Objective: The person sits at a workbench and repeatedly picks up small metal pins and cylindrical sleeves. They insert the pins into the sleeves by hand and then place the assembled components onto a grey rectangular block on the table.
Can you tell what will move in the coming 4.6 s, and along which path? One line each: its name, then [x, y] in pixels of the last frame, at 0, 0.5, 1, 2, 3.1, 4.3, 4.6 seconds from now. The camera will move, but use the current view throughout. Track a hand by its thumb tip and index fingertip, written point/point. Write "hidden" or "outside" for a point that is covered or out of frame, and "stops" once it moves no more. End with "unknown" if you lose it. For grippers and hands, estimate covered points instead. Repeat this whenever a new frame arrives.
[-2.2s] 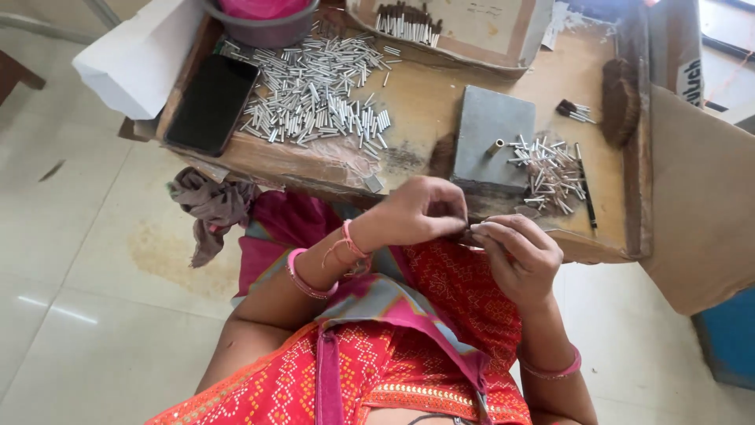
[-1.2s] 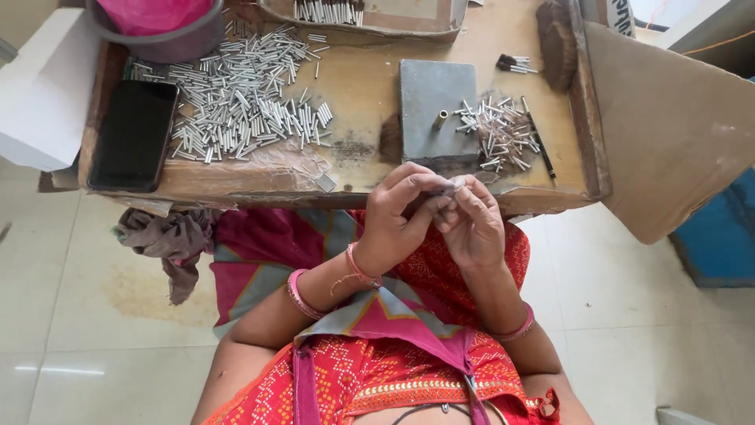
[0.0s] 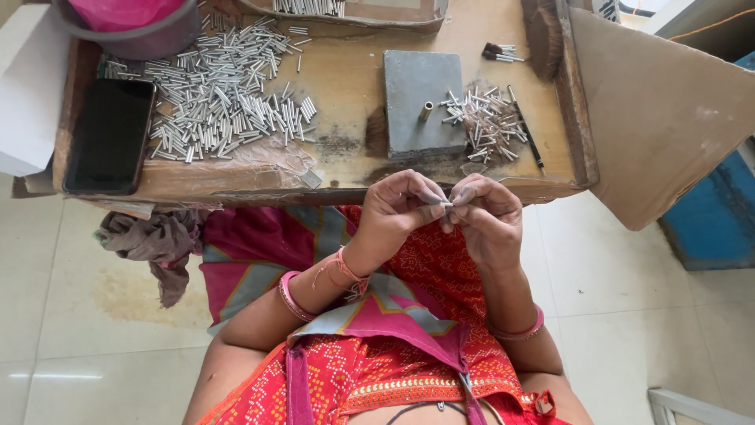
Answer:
small silver metal sleeve: [446, 204] [442, 206] [446, 213] [446, 226] [453, 221] [451, 213] [449, 212]
left hand: [440, 209]/[431, 204] [439, 212]/[431, 207] [440, 213]/[435, 213] [442, 229]/[432, 227] [448, 219]/[440, 217] stops
right hand: [466, 206]/[463, 202] [452, 209]/[456, 201] [459, 213]/[460, 205] [451, 233]/[456, 222] [451, 230]/[454, 221] [454, 220]/[457, 215] [452, 218]/[455, 213]

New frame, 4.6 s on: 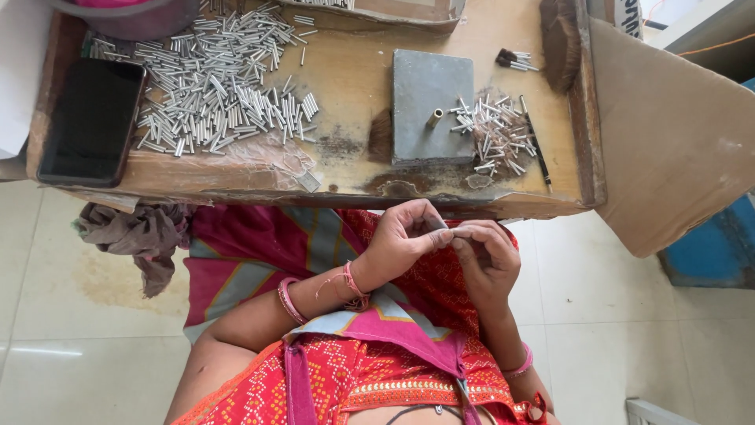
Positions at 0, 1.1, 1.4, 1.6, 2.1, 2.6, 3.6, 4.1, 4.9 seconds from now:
right hand: [454, 238]/[458, 233] [458, 243]/[464, 237] [459, 243]/[463, 241] [457, 244]/[461, 241] [449, 242]/[454, 240] [445, 237]/[448, 232] [454, 234]/[458, 232] [460, 242]/[464, 239] [470, 241]/[466, 238]

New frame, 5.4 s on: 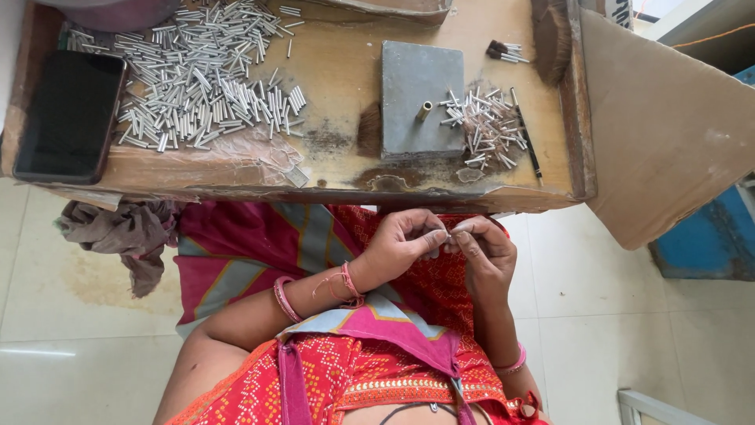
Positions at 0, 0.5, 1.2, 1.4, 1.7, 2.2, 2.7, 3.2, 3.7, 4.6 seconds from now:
left hand: [444, 235]/[445, 239] [446, 236]/[444, 243] [447, 236]/[445, 242] [447, 236]/[444, 243] [445, 237]/[441, 244] [441, 235]/[436, 243] [439, 234]/[434, 242] [440, 235]/[437, 242] [442, 242]/[435, 244] [445, 249]/[434, 251]
right hand: [463, 234]/[459, 230] [454, 242]/[456, 237] [454, 242]/[456, 235] [452, 242]/[455, 234] [451, 242]/[453, 235] [446, 240]/[448, 233] [445, 240]/[451, 231] [446, 238]/[448, 234] [449, 244]/[452, 236] [454, 249]/[460, 240]

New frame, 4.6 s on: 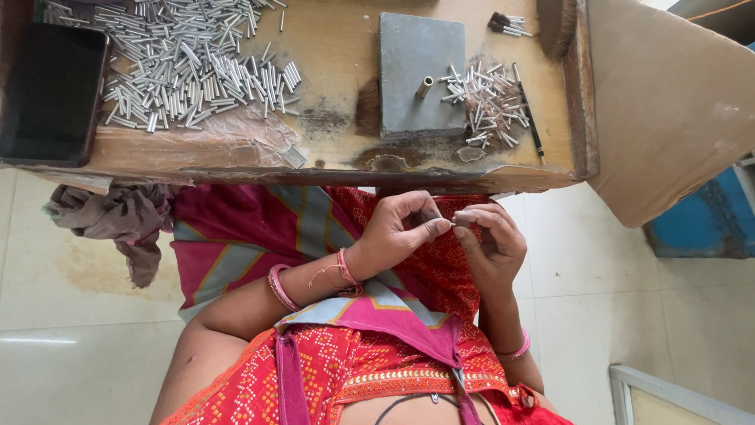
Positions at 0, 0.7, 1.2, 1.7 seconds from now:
right hand: [456, 225]/[463, 215] [452, 227]/[459, 220] [450, 231]/[458, 227] [448, 231]/[456, 229]

